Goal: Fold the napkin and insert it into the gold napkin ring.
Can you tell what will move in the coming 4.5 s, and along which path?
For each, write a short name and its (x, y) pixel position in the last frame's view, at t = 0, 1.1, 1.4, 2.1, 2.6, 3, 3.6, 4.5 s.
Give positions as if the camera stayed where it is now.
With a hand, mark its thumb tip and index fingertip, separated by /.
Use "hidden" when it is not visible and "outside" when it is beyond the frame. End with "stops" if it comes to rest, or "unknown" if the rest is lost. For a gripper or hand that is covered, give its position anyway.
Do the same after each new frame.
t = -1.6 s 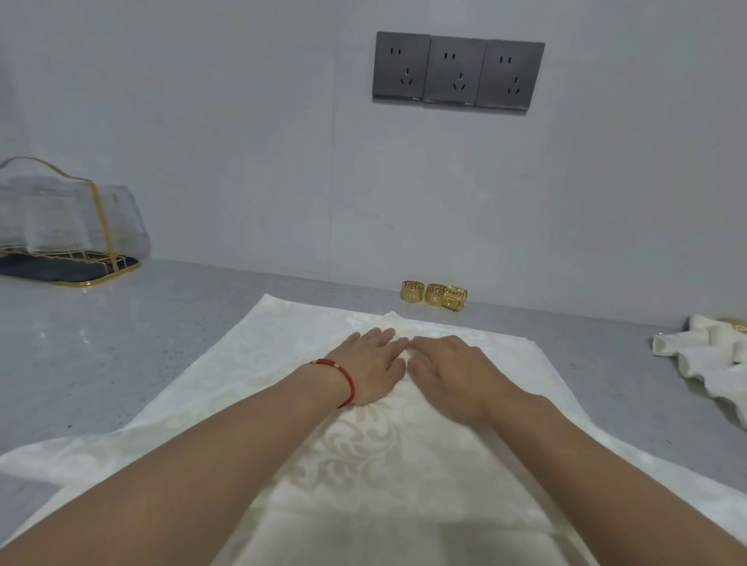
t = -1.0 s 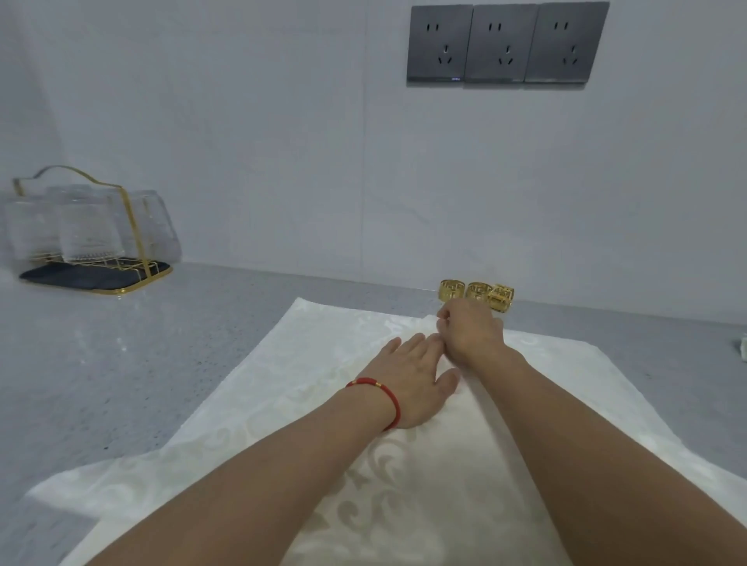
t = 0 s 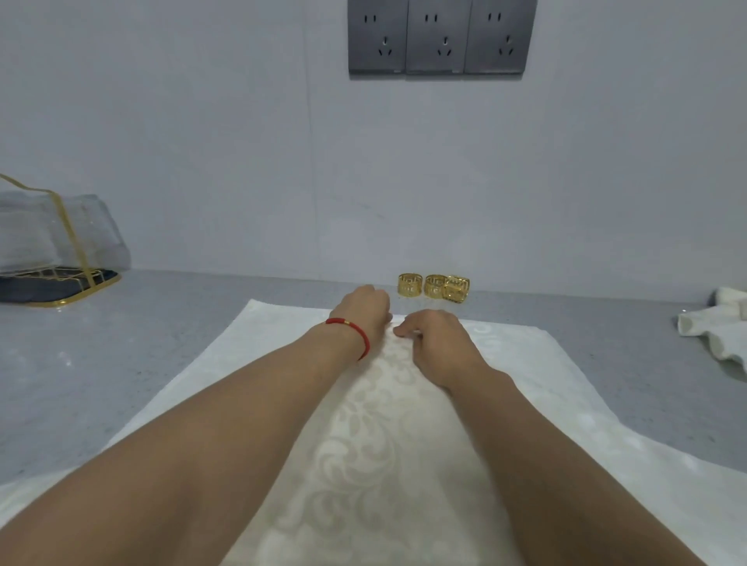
cream patterned cloth napkin: (385, 455) (395, 453) (400, 449) (391, 450) (390, 453) stops
left hand: (374, 315)/(375, 318) (364, 325)/(377, 331) (360, 330)/(373, 327) (359, 338)/(376, 341) (353, 337)/(377, 345) (355, 342)/(365, 341) (334, 359)/(354, 361) (335, 363)/(350, 354)
right hand: (431, 344)/(401, 339) (415, 326)/(412, 333) (417, 329)/(409, 333) (418, 336)/(412, 336) (422, 348)/(415, 350) (423, 346)/(422, 346) (440, 349)/(424, 346) (441, 363)/(429, 358)

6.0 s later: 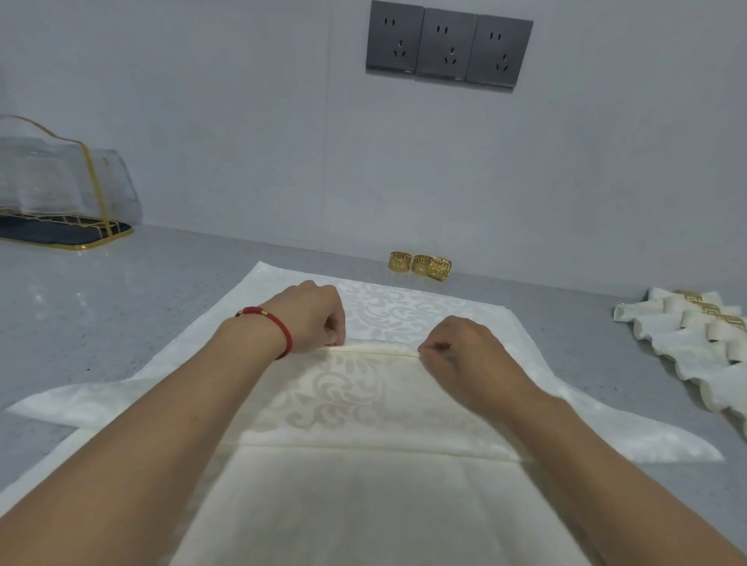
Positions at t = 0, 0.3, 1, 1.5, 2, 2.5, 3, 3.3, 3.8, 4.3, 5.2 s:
cream patterned cloth napkin: (376, 399) (376, 399) (381, 389) (387, 396) (385, 386) (385, 386) (386, 378) (385, 379) (386, 389) (371, 389) (363, 389)
left hand: (326, 332)/(336, 342) (330, 338)/(336, 337) (319, 329)/(334, 332) (320, 346)/(342, 350) (330, 342)/(335, 342) (319, 348)/(339, 350) (320, 361)/(339, 366) (332, 358)/(346, 358) (354, 370)/(348, 375) (362, 369)/(352, 376) (357, 380)/(340, 382)
right hand: (438, 353)/(446, 370) (432, 347)/(426, 351) (448, 351)/(439, 365) (452, 369)/(438, 369) (446, 359)/(446, 364) (439, 366)/(438, 363) (444, 371)/(436, 371) (439, 369)/(430, 370) (429, 375)/(446, 390) (388, 363)/(405, 333) (370, 377)/(413, 330)

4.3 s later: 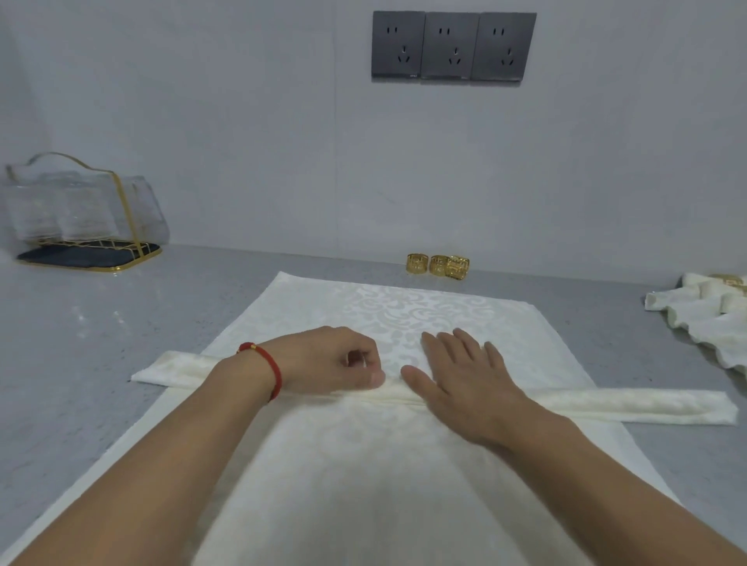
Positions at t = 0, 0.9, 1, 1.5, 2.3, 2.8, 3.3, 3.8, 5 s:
cream patterned cloth napkin: (394, 391) (386, 391) (387, 395) (462, 405) (460, 401) (447, 400) (431, 399) (425, 395) (442, 378)
left hand: (385, 371)/(375, 378) (380, 382)/(363, 384) (385, 385)/(373, 389) (402, 395)/(397, 389) (421, 394)/(391, 378) (404, 389)/(390, 377) (430, 384)/(397, 387) (436, 398)/(420, 377) (431, 367)/(431, 368)
right hand: (410, 364)/(426, 334) (393, 379)/(433, 330) (391, 382)/(434, 331) (455, 359)/(449, 358) (478, 384)/(488, 370) (471, 388)/(482, 386) (452, 394)/(471, 381) (449, 402)/(434, 373) (459, 376)/(443, 373)

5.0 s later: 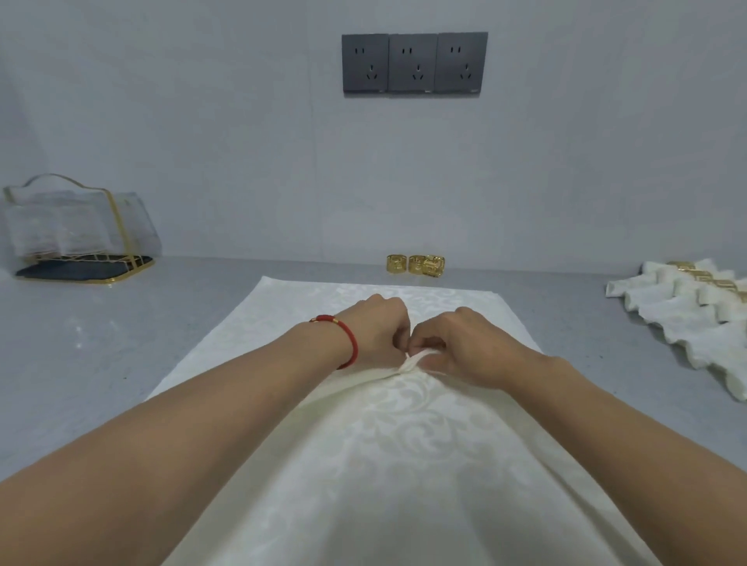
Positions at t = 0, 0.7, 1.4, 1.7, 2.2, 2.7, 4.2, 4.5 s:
cream patterned cloth napkin: (411, 362) (429, 360) (355, 316) (352, 315) (368, 301) (376, 314) (389, 322) (408, 322)
gold napkin ring: (433, 266) (433, 266) (432, 265) (427, 262) (512, 308) (467, 326) (459, 344) (435, 324)
left hand: (400, 352)/(400, 353) (404, 364)/(406, 343) (332, 321)/(326, 312) (330, 321)/(325, 312) (337, 323)/(325, 313) (350, 328)/(343, 317) (359, 334)/(353, 321) (380, 339)/(386, 328)
right hand: (426, 360)/(412, 357) (427, 347)/(415, 348) (434, 268)/(440, 249) (424, 269)/(431, 254) (512, 300)/(506, 292) (465, 333)/(470, 310) (459, 364)/(452, 324) (428, 338)/(436, 310)

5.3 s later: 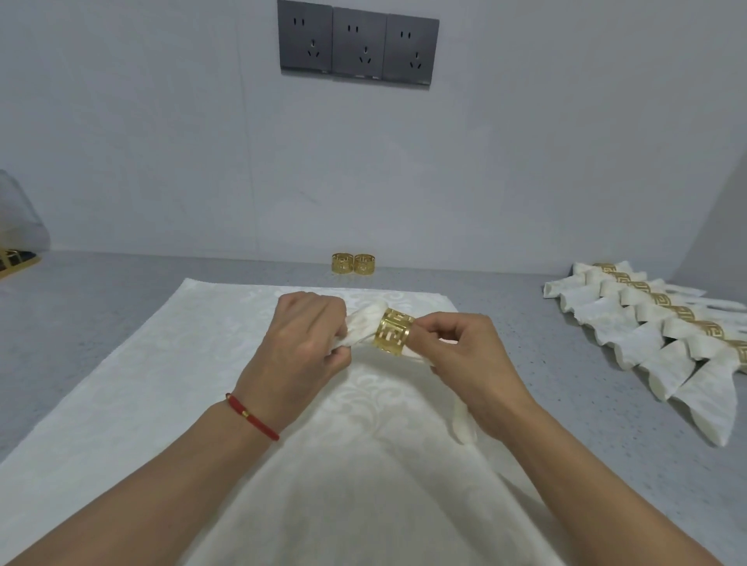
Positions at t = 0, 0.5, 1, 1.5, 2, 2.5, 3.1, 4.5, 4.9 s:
cream patterned cloth napkin: (366, 324) (377, 336) (361, 348) (380, 334) (359, 345) (382, 346) (491, 326) outside outside
gold napkin ring: (393, 331) (405, 337) (389, 342) (351, 340) (376, 339) (400, 335) (481, 317) outside outside
left hand: (321, 333)/(331, 334) (332, 336)/(344, 344) (403, 363)/(400, 307) (365, 345)/(361, 322) (362, 345)/(369, 315) (382, 339)/(389, 312) (465, 330)/(468, 296) (742, 357)/(711, 345) (569, 420)/(581, 415)
right hand: (406, 331)/(403, 340) (402, 342)/(399, 349) (391, 347)/(388, 343) (411, 329)/(407, 325) (409, 328)/(411, 319) (426, 318)/(419, 311) (512, 280)/(510, 299) outside (724, 441)/(718, 429)

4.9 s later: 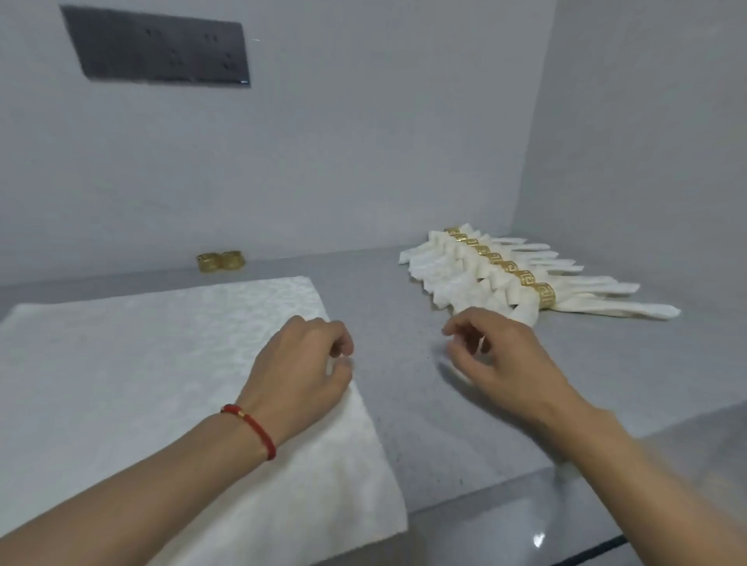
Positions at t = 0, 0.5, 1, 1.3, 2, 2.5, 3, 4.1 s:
cream patterned cloth napkin: (175, 385) (41, 454) (30, 442) (39, 419) (171, 439) (220, 394) (239, 400) (252, 408)
left hand: (339, 357)/(350, 351) outside/(165, 547) (99, 496)/(70, 553) (78, 452)/(77, 463) (52, 394)/(12, 420) (126, 320)/(123, 302) (200, 324)/(199, 285) (229, 312)/(233, 296)
right hand: (451, 345)/(447, 338) (253, 542)/(266, 514) (236, 474)/(225, 426) (276, 373)/(312, 400) (257, 352)/(312, 375) (246, 306)/(245, 302) (240, 319)/(225, 277) (251, 293)/(250, 306)

